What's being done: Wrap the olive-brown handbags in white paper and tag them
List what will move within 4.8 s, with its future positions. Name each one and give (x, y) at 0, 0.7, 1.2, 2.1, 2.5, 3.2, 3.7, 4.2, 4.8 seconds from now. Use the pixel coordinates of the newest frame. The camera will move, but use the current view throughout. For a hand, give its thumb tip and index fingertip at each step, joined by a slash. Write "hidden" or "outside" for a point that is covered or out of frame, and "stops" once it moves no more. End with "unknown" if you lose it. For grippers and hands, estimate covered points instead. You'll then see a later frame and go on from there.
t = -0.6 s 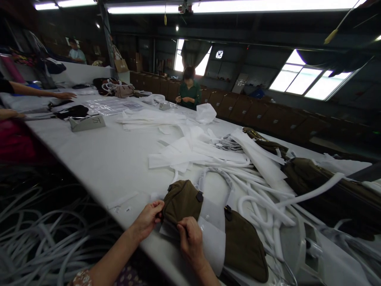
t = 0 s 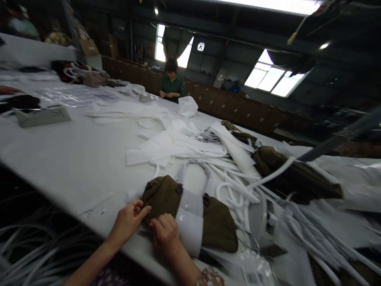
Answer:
olive-brown handbag: (188, 214) (190, 218) (190, 220) (193, 220) (238, 188) (189, 232) (170, 232) (182, 231) (183, 235)
white paper strip: (190, 220) (194, 225) (193, 225) (198, 218) (229, 191) (193, 233) (177, 232) (182, 226) (182, 226)
left hand: (148, 206)/(143, 207) (149, 207)/(143, 208) (177, 210)/(179, 189) (156, 204)/(156, 209) (168, 178)/(166, 175) (160, 201)/(161, 179) (151, 201)/(149, 185) (151, 204)/(149, 185) (207, 205)/(217, 211)
right hand: (152, 225)/(151, 227) (235, 250)/(233, 253) (208, 234)/(217, 219) (172, 234)/(180, 208) (245, 169)/(254, 165) (207, 247)/(196, 245) (258, 259)/(253, 263) (253, 249)/(250, 250) (232, 235)/(226, 237)

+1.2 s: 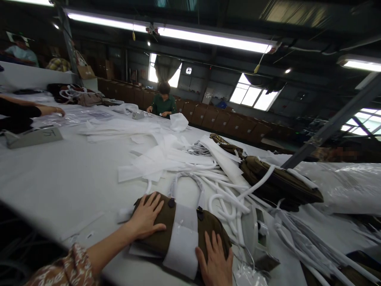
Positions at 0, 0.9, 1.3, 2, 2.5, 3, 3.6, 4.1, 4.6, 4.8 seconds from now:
olive-brown handbag: (180, 234) (182, 233) (218, 195) (179, 247) (161, 251) (172, 248) stops
white paper strip: (184, 240) (188, 231) (212, 198) (182, 247) (167, 249) (170, 241) stops
left hand: (166, 224)/(168, 202) (144, 220)/(145, 225) (156, 190)/(154, 188) (149, 215)/(150, 192) (140, 218)/(138, 201) (140, 221)/(138, 201) (193, 214)/(204, 220) (204, 260)/(203, 265) (209, 268)/(210, 269) (205, 262)/(200, 266)
right hand: (199, 247)/(207, 230) (162, 252)/(169, 222) (223, 177)/(231, 173) (197, 261)/(186, 262) (246, 268)/(244, 273) (242, 258)/(241, 261) (216, 241)/(212, 246) (220, 264)/(217, 271) (228, 260)/(223, 266) (227, 273)/(225, 274)

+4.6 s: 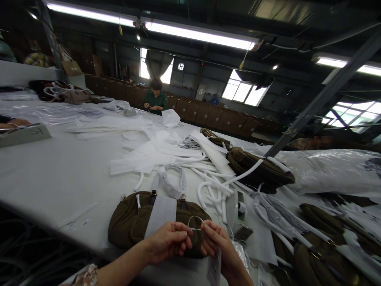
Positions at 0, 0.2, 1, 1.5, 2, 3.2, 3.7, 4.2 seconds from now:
olive-brown handbag: (160, 222) (160, 222) (160, 222) (160, 221) (155, 213) (154, 209) stops
tag in clear sleeve with string: (215, 266) (212, 256) (177, 242) (168, 225) (166, 221) (157, 209) stops
left hand: (189, 232)/(191, 234) (187, 229)/(184, 233) (152, 193)/(152, 197) (160, 183)/(156, 187) (154, 189)/(154, 188) (153, 182)/(152, 185) stops
right hand: (204, 223)/(201, 229) (205, 235)/(203, 237) (168, 206)/(168, 213) (160, 193)/(158, 196) (157, 188)/(156, 192) (151, 183)/(151, 188) stops

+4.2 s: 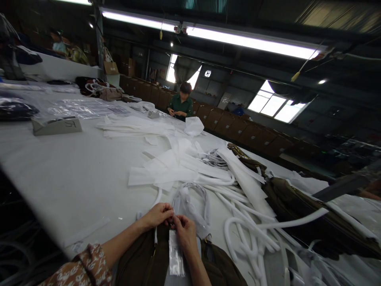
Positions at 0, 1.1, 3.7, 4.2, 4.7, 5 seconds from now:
olive-brown handbag: (176, 261) (176, 261) hidden (89, 158) stops
white paper strip: (176, 280) (176, 280) hidden (73, 152) stops
tag in clear sleeve with string: (176, 254) (172, 220) hidden hidden hidden hidden
white paper strip: hidden hidden hidden (156, 175) (164, 170) (171, 175)
left hand: (175, 214)/(173, 215) (166, 207)/(167, 204) unknown
right hand: (174, 215)/(171, 220) (172, 223)/(168, 219) (130, 157)/(135, 148) unknown

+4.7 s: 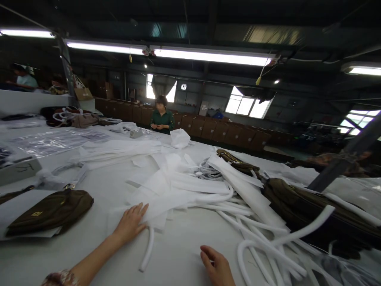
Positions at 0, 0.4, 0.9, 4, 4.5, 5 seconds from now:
white paper strip: (152, 200) (161, 204) (200, 234) hidden hidden hidden
left hand: (143, 222)/(147, 207) (142, 224)/(156, 218) (185, 275)/outside unknown
right hand: (203, 252)/(199, 248) (187, 213)/(185, 220) (205, 246)/(199, 245) outside (216, 275)/(214, 263) outside

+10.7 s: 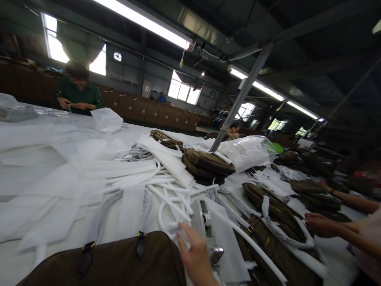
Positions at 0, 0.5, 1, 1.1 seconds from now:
folded white paper sheet: (226, 242) (220, 211) (107, 284) outside
right hand: (180, 235)/(178, 224) (225, 199)/(226, 199) (130, 270)/(129, 276) (135, 267)/(136, 276)

